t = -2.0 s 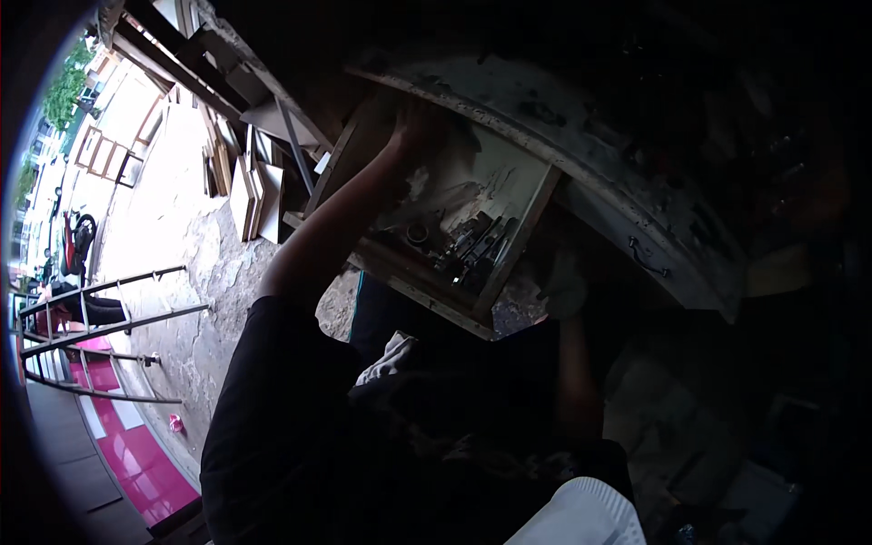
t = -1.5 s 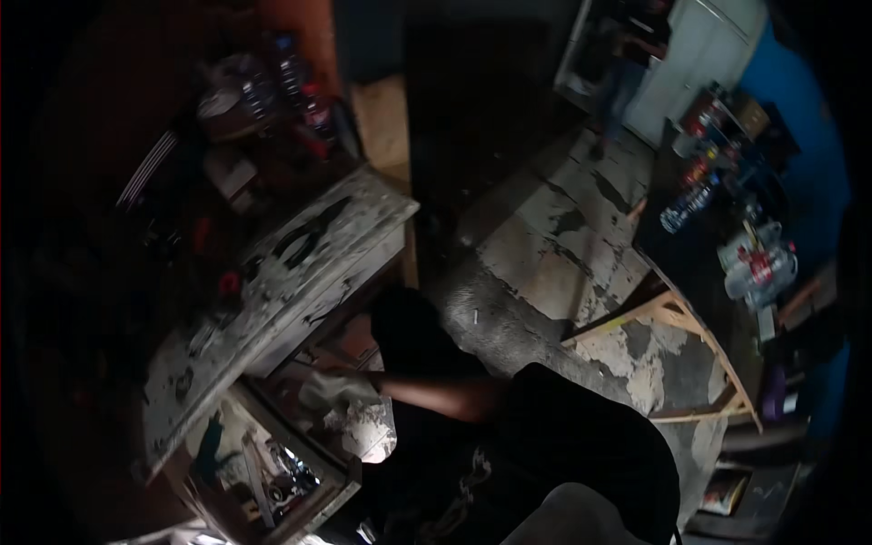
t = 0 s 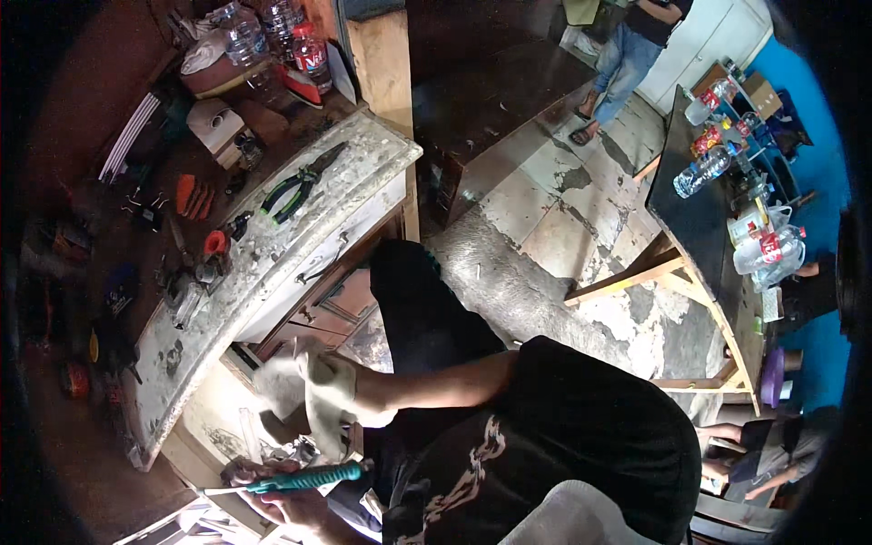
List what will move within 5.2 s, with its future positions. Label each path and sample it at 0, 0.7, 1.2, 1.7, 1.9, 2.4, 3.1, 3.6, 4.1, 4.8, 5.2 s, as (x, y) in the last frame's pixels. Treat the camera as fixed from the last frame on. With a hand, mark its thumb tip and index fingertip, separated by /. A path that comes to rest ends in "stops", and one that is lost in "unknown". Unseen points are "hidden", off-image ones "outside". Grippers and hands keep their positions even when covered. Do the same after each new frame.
beige cloth rag: (311, 391) (326, 378) (312, 413) (360, 433) (355, 406) (324, 381) (361, 352) (365, 354) (339, 398) (364, 395) (287, 362)
teal air blow gun: (307, 478) (319, 452) (296, 482) (272, 512) (278, 519) (211, 430) (162, 331) (160, 343) stops
left hand: (256, 497)/(248, 467) (360, 434)/(263, 392) (334, 438)/(237, 408) (265, 493)/(185, 459) (260, 510)/(184, 447) (247, 464)/(219, 417) (161, 338)/(148, 331) (160, 392)/(146, 397) (321, 430)/(269, 416) (309, 438)/(300, 439) (277, 456)/(254, 448)
right hand: (291, 391)/(278, 402) (295, 390)/(280, 361) (292, 423)/(268, 395) (327, 442)/(295, 422) (355, 423)/(331, 424) (292, 387)/(272, 371) (343, 335)/(325, 337) (346, 347)/(335, 342) (317, 424)/(277, 397) (330, 403)/(314, 389) (264, 344)/(249, 327)

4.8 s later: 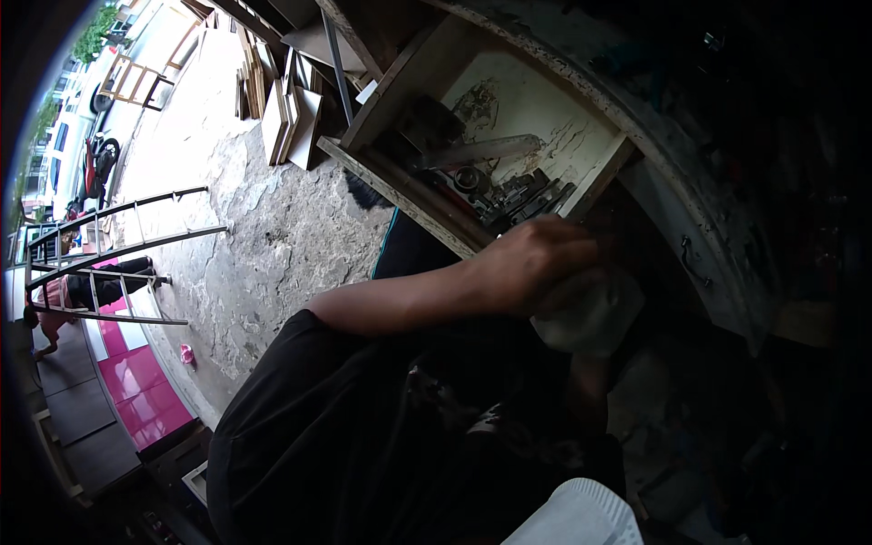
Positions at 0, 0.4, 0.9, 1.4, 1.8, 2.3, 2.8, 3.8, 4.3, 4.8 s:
beige cloth rag: (589, 311) (673, 269) (582, 203) (601, 210) (630, 242) (691, 291) (608, 235) (579, 248) (577, 227) (623, 233)
steel ruler: (480, 151) (480, 151) (482, 150) (518, 172) (553, 196) (613, 242) (643, 216) (385, 80) (562, 212) (537, 85)
left hand: (594, 283)/(587, 267) (494, 189)/(500, 158) (467, 158)/(475, 135) (517, 183)/(523, 166) (590, 263)/(592, 244) (566, 272)/(582, 229) (607, 297)/(615, 180) (181, 8)/outside (544, 161)/(619, 89) (595, 203)/(609, 182)
right hand: (575, 269)/(587, 249) (701, 257)/(703, 230) (609, 215)/(601, 191) (612, 200)/(604, 178) (630, 211)/(622, 192) (711, 243)/(706, 222) (596, 209)/(604, 203) (568, 265)/(553, 267) (557, 241)/(550, 226) (608, 242)/(604, 228)

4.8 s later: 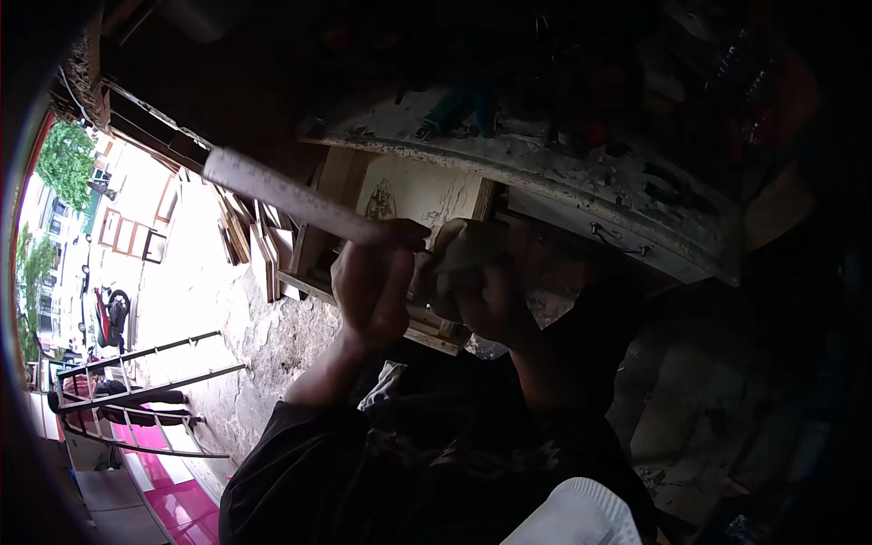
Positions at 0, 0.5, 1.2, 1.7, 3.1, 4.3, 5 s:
beige cloth rag: (467, 256) (486, 244) (482, 258) (522, 258) (503, 223) (489, 210) (509, 218)
steel ruler: (307, 204) (414, 89) hidden hidden hidden hidden hidden
small dark wooden hand plane: (355, 229) (355, 229) (355, 229) (368, 231) (445, 234) (442, 218) (431, 225)
left hand: (394, 250)/(407, 229) (397, 105)/(393, 91) (357, 140)/(352, 136) (365, 238)/(350, 219) (438, 233)/(441, 233) (431, 230)/(442, 210) (438, 225)/(419, 224)
right hand: (451, 270)/(451, 260) (481, 253)/(484, 249) (483, 258)/(484, 249) (523, 220)/(482, 214) (488, 261)/(489, 241) (464, 257)/(475, 243) (509, 229)/(527, 221)

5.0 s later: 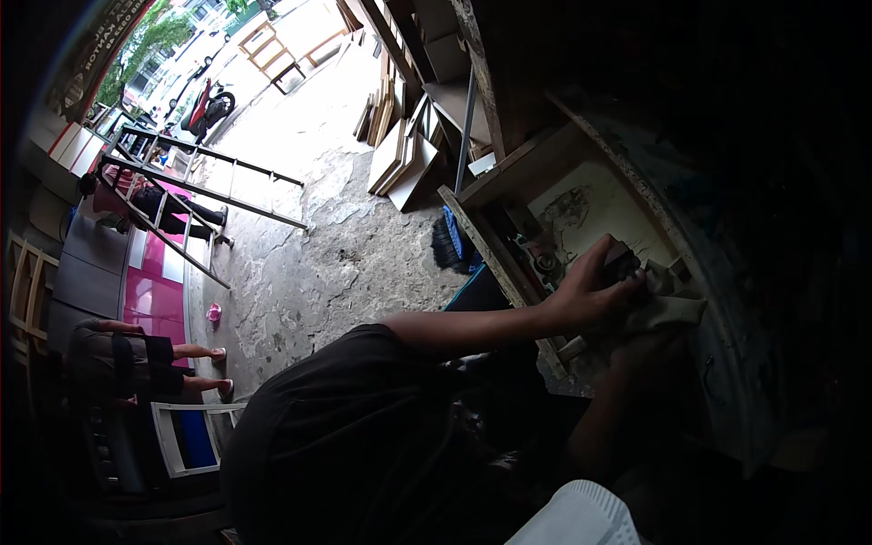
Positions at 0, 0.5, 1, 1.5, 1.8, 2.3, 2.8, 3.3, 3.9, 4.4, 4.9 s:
beige cloth rag: (662, 302) (651, 308) (639, 311) (644, 317) (655, 305) (638, 310) (649, 310) (626, 324) (625, 304) (629, 287) (639, 297)
small dark wooden hand plane: (621, 264) (644, 262) (632, 269) (640, 266) (627, 259) (622, 252) (624, 241) (625, 256) (612, 223) (629, 297) hidden
left hand: (640, 276)/(619, 258) (639, 279)/(642, 252) (628, 262)/(634, 264) (640, 274)/(643, 268) (644, 278)/(634, 251) (636, 263)/(630, 247) (623, 230)/(637, 236) (640, 277)/(631, 248) (616, 217)/(615, 226) (619, 299)/(627, 277) (604, 325)/(619, 274)
right hand: (657, 311)/(671, 315) (612, 298)/(631, 291) (621, 312)/(638, 305) (635, 313)/(651, 309) (629, 315)/(647, 314) (644, 322)/(654, 307) (656, 311)/(664, 301) (613, 306)/(631, 292) (630, 316)/(646, 298) (590, 303)/(605, 290) (574, 348)/(597, 312)

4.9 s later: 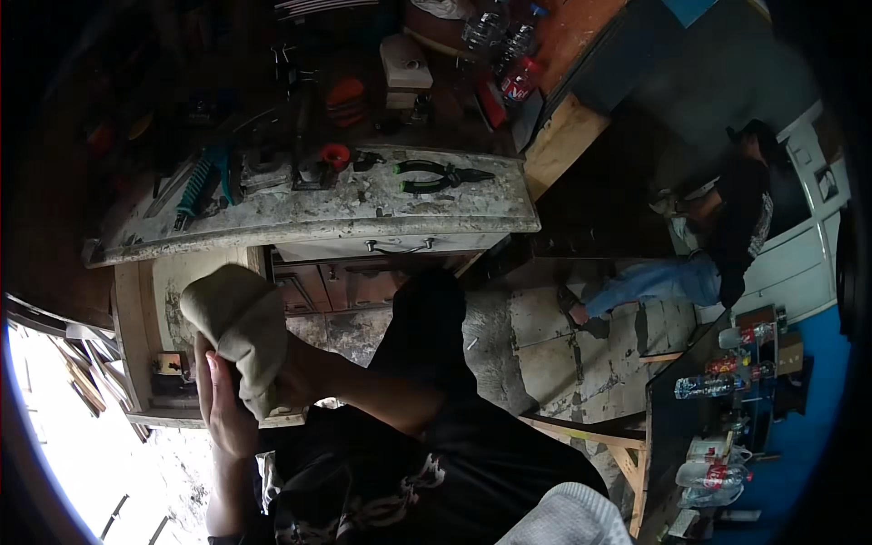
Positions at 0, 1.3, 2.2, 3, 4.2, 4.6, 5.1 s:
beige cloth rag: (240, 324) (355, 290) (355, 270) (326, 281) (375, 297) (364, 305) (359, 305)
small dark hand plane with metal blade: (170, 368) (170, 368) (170, 368) (170, 368) (180, 351) stops
left hand: (247, 375)/(211, 336) (304, 365)/(292, 346) (164, 171)/(151, 155) (140, 351)/(127, 346) (180, 363)/(177, 345) (170, 346)/(166, 329) (183, 349)/(177, 338)
right hand: (255, 417)/(235, 375) (363, 263)/(368, 222) (371, 225)/(333, 224) (302, 258)/(287, 252) (369, 257)/(358, 205) (356, 249)/(347, 198) (342, 247)/(336, 196)

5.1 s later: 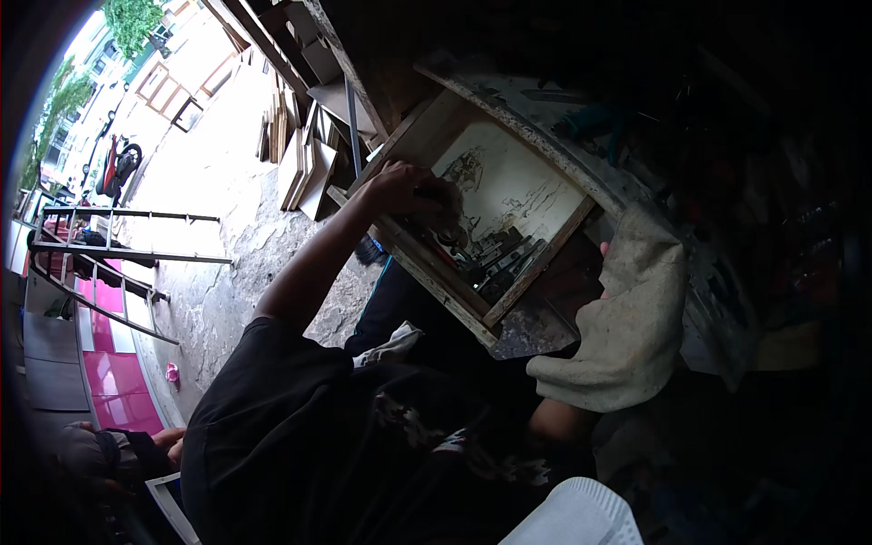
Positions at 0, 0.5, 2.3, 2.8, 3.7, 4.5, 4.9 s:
beige cloth rag: (627, 320) (602, 293) (539, 292) (574, 286) (552, 267) (545, 263) (592, 276)
small dark hand plane with metal blade: (433, 195) (450, 176) (533, 227) (509, 204) (520, 260) stops
left hand: (432, 198)/(433, 186) (428, 154)/(469, 155) (547, 248)/(550, 209) (511, 205)/(519, 186) (541, 302)/(529, 184) (544, 297)/(538, 219) (544, 285)/(538, 213)
right hand: (664, 277)/(677, 238) (608, 287)/(635, 246) (575, 260)/(564, 241) (531, 269)/(556, 242) (525, 284)/(535, 260) (523, 283)/(525, 264) (585, 251)/(577, 242)

